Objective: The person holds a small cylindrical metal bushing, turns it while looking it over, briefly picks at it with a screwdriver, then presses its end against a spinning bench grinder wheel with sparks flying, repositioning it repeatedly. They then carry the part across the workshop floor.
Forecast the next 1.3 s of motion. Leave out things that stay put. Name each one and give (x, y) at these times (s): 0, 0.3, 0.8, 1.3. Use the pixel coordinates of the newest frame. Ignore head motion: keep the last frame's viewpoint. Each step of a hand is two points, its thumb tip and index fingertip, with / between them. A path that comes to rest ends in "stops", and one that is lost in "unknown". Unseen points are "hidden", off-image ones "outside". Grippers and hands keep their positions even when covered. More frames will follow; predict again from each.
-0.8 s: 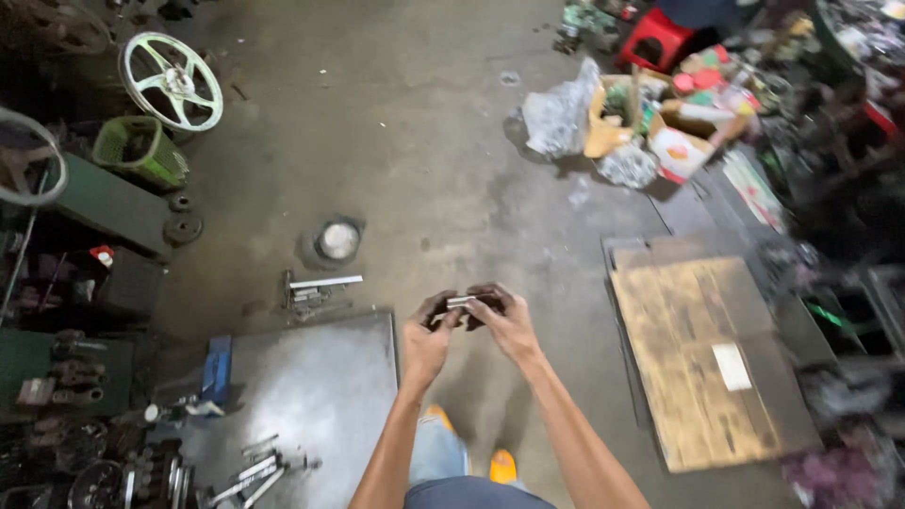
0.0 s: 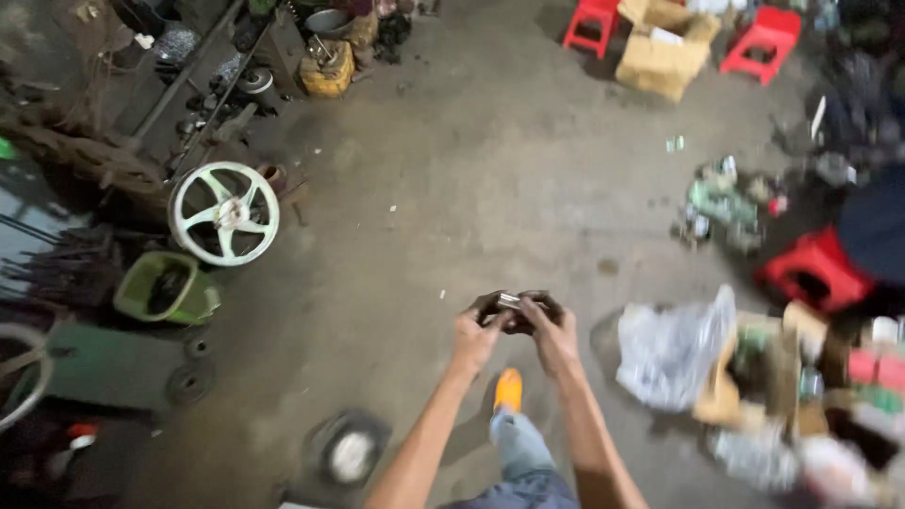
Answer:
small cylindrical metal bushing: (509, 301) (490, 225) (475, 121) (495, 115)
left hand: (510, 318)/(507, 298) (492, 231)/(492, 225) (472, 133)/(472, 125) (496, 125)/(496, 129)
right hand: (527, 305)/(520, 302) (510, 221)/(501, 225) (484, 111)/(478, 113) (514, 93)/(506, 106)

